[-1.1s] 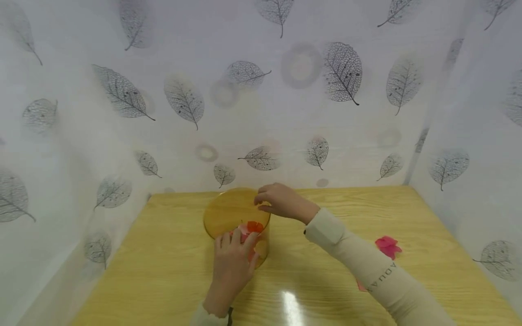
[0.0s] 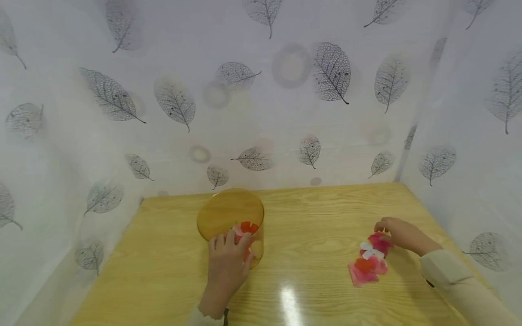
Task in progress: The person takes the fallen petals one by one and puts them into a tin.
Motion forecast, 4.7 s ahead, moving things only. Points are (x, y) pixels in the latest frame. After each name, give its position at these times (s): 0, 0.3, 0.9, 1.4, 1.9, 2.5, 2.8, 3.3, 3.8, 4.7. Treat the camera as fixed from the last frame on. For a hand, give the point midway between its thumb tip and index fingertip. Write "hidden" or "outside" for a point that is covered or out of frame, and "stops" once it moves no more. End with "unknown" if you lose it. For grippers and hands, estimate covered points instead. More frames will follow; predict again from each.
pink petal: hidden (382, 233) (384, 226) (332, 201) (236, 217) hidden hidden hidden hidden hidden
bright pink petal: (374, 238) (374, 238) (374, 238) (374, 238) (374, 238) (374, 238) (374, 238) (374, 238) (364, 232) (289, 198)
right hand: (378, 238) (379, 239) (381, 229) (329, 203) (233, 219) (262, 209) (321, 208) (371, 233) (365, 236) (294, 201)

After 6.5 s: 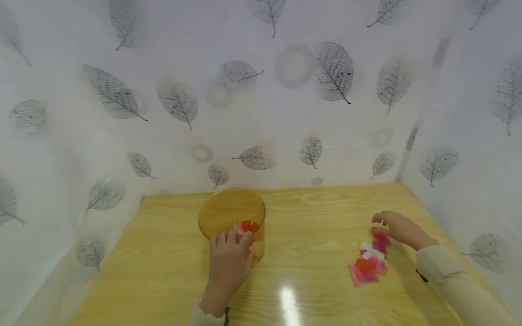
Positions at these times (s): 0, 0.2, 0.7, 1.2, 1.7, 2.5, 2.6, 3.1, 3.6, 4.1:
magenta petal: (377, 233) (377, 233) (378, 227) (359, 212) (274, 191) hidden hidden hidden hidden hidden
magenta petal: (383, 240) (383, 240) (383, 240) (383, 240) (383, 240) (383, 240) (383, 240) (383, 240) (378, 233) (381, 227)
right hand: (374, 229) (376, 232) (374, 228) (356, 211) (269, 194) (263, 211) (280, 207) (365, 219) (376, 234) (377, 234)

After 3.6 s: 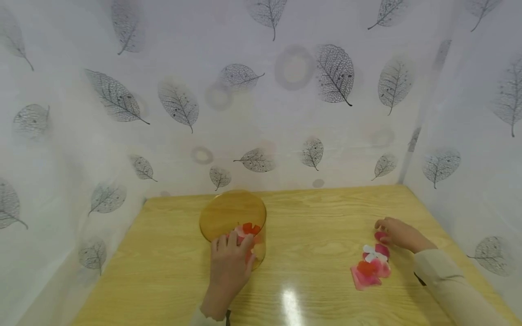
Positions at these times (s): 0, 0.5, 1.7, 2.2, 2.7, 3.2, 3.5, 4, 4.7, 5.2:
magenta petal: (381, 235) (383, 230) hidden (241, 236) hidden hidden hidden hidden hidden hidden
magenta petal: (382, 250) (382, 250) (382, 250) (381, 249) (381, 248) (381, 246) (382, 245) (310, 195) (242, 235) (242, 235)
right hand: (378, 237) (379, 236) (246, 219) (296, 217) (367, 244) (380, 248) (382, 246) (308, 198) (243, 212) (314, 221)

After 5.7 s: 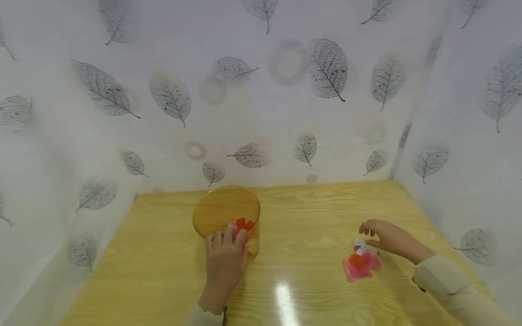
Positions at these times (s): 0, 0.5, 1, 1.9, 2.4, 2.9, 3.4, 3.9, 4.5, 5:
small white lobed petal: (362, 246) (360, 244) (362, 229) (328, 230) (321, 231) (308, 227) (258, 190) (236, 230) stops
pink petal with pale edge: hidden (364, 252) (365, 245) (339, 238) stops
right hand: (363, 241) (357, 245) (358, 225) (328, 224) (320, 230) (307, 228) (256, 196) (236, 216) (306, 220) (336, 242)

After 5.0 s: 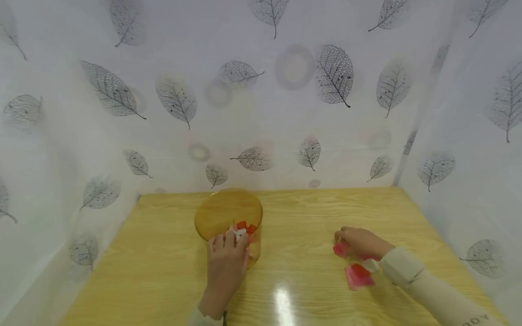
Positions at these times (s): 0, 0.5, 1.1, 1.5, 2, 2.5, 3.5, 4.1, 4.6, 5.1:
pink petal with pale edge: (340, 248) (334, 239) (246, 205) hidden hidden hidden hidden hidden hidden hidden
magenta petal: (375, 253) (375, 253) (375, 253) (375, 253) (375, 253) (375, 253) (371, 248) (330, 210) (251, 209) hidden
right hand: (339, 248) (338, 237) (248, 207) (242, 218) (312, 226) (373, 251) (370, 249) (330, 211) (251, 208) (259, 216)

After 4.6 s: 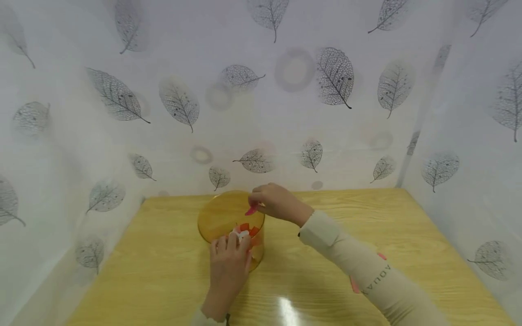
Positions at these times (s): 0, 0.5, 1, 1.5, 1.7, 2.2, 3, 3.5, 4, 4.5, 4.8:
magenta petal: (364, 254) (364, 254) (364, 254) (363, 253) (361, 251) (359, 250) (359, 246) stops
light pink petal with white tip: (377, 256) (377, 256) (377, 256) (377, 256) (377, 256) (377, 256) (377, 256) (377, 256) (374, 252) (374, 249) (364, 218)
right hand: (253, 209) (261, 217) (346, 235) (361, 255) (359, 254) (358, 252) (356, 246) (355, 246) (369, 248) (376, 251) (367, 218)

